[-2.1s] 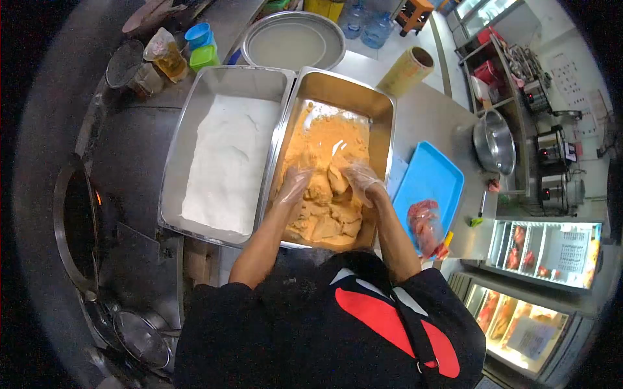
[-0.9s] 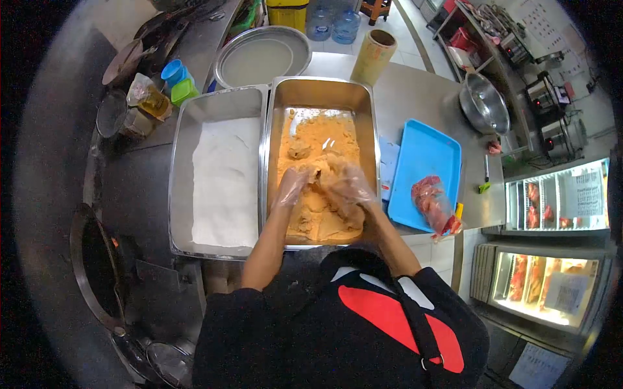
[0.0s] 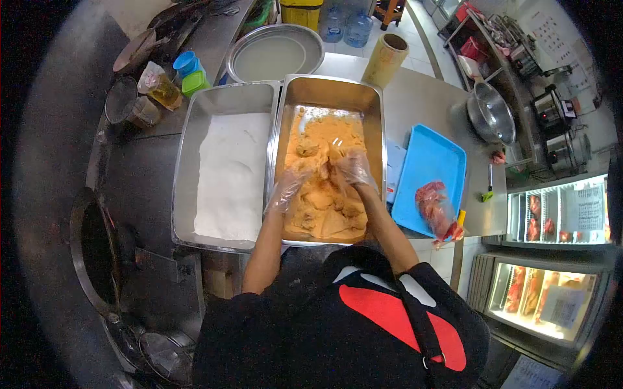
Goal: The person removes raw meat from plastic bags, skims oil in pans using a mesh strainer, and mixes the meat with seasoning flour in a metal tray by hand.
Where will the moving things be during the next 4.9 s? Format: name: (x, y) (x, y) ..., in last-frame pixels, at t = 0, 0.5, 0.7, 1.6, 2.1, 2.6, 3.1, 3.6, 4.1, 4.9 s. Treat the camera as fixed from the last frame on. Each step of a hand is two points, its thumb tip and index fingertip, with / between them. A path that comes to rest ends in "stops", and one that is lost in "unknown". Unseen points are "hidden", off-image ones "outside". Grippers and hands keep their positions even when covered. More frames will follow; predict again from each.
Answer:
clear and red plastic meat bag: (437, 211) (437, 211) (437, 211) (437, 211) (437, 211) (437, 211) (437, 211) (438, 211) (440, 211) (464, 216)
flour-coated meat piece: hidden (316, 199) (317, 202) (330, 168) hidden hidden hidden hidden hidden hidden
left hand: (310, 174)/(309, 168) (312, 187)/(311, 189) (312, 206)/(307, 204) (323, 179)/(324, 169) (302, 166)/(301, 162) (335, 180)/(330, 174) (341, 186)/(334, 191) (368, 184)/(364, 191) (368, 190)/(370, 188) (381, 200)/(380, 194)
right hand: (336, 162)/(335, 161) (325, 203)/(328, 199) (324, 202)/(327, 198) (343, 174)/(346, 170) (326, 189)/(326, 190) (331, 168)/(330, 165) (424, 179)/(428, 176) (447, 217)/(445, 222) (445, 221)/(448, 220) (421, 209)/(421, 200)

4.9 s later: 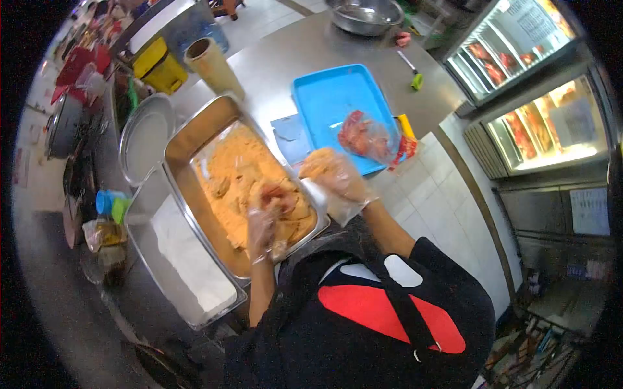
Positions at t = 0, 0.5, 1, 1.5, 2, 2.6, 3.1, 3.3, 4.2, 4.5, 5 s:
clear and red plastic meat bag: (374, 139) (370, 137) (369, 134) (369, 136) (369, 130) (371, 136) (377, 136) (356, 150) (356, 157) (361, 143) (368, 144)
raw red meat piece: (274, 195) (245, 210) (245, 210) (245, 210) (245, 210) (245, 210) hidden hidden hidden hidden hidden
raw red meat piece: hidden hidden (314, 172) (233, 211) (233, 208) (229, 213) hidden hidden hidden hidden hidden
raw red meat piece: hidden hidden hidden hidden hidden hidden (392, 122) (387, 114) (245, 218) (245, 222) (247, 215)
left hand: (278, 196)/(276, 190) (236, 202)/(229, 198) (298, 187)/(293, 175) (238, 208)/(241, 210) (243, 206)/(233, 202) (233, 213)/(224, 206) (229, 215)/(221, 204) (226, 209)/(221, 199) (240, 217)/(238, 214) (247, 216)/(246, 216) (231, 216)/(233, 219)
right hand: (319, 172)/(314, 163) (374, 139)/(378, 137) (322, 166)/(316, 161) (383, 140)/(385, 128) (361, 124)/(361, 122) (364, 137)/(370, 136) (376, 119)/(381, 126) (378, 107)/(382, 113) (368, 151)/(370, 152) (355, 131)/(358, 132) (365, 132)/(371, 131)

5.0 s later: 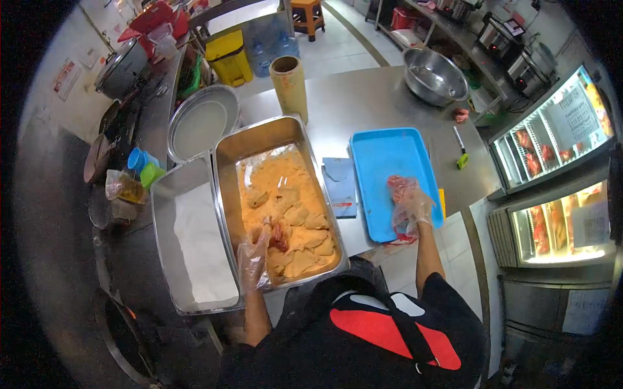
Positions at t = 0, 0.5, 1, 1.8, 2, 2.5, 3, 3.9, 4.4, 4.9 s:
clear and red plastic meat bag: (403, 207) (361, 194) (341, 191) stops
raw red meat piece: (277, 234) (274, 235) (274, 235) (274, 235) (275, 236) (250, 228) hidden hidden hidden hidden
raw red meat piece: hidden (362, 186) (385, 173) (246, 240) (247, 236) (229, 213) (242, 209) (247, 240) hidden hidden
left hand: (267, 232)/(266, 235) (250, 240)/(245, 231) (245, 239)/(243, 227) (251, 239)/(257, 235) (260, 229)/(267, 225) (257, 229)/(251, 216) (282, 231)/(285, 228) (270, 228)/(276, 230) (259, 235)/(262, 234) (264, 223)/(266, 218)
right hand: (405, 196)/(411, 197) (383, 176)/(385, 178) (408, 169)/(407, 163) (283, 187)/(295, 186) (284, 208)/(291, 206) (280, 218)/(282, 214) (299, 212)/(302, 211) (284, 214)/(289, 212) (277, 185)/(290, 180) (282, 199)/(281, 192)

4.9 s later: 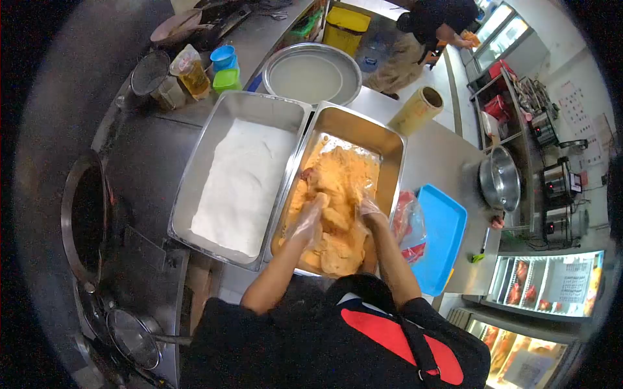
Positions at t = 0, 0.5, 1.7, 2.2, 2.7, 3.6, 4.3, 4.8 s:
left hand: (324, 208)/(324, 203) (312, 203)/(314, 204) (342, 201)/(333, 197) (350, 228)/(345, 215) (328, 202)/(324, 192) (331, 196)/(334, 197) (318, 198)/(321, 195) (332, 210)/(333, 209)
right hand: (352, 198)/(351, 191) (318, 173)/(321, 173) (358, 200)/(358, 186) (345, 183)/(350, 167) (341, 221)/(335, 212) (369, 196)/(370, 192) (341, 191)/(341, 185) (353, 199)/(352, 200)

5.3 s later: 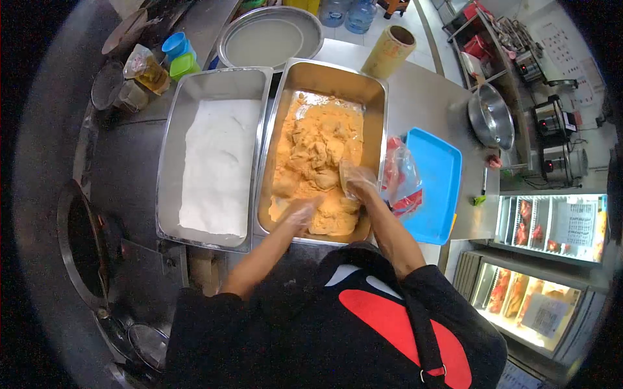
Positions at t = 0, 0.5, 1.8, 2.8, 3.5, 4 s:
left hand: (322, 193)/(320, 200) (324, 159)/(310, 154) (298, 163)/(294, 167) (290, 155)/(303, 144) (322, 173)/(319, 165) (311, 172)/(313, 164)
right hand: (343, 173)/(344, 167) (359, 163)/(360, 156) (356, 112)/(353, 116) (356, 155)/(357, 145) (337, 170)/(334, 164) (337, 175)/(336, 173)

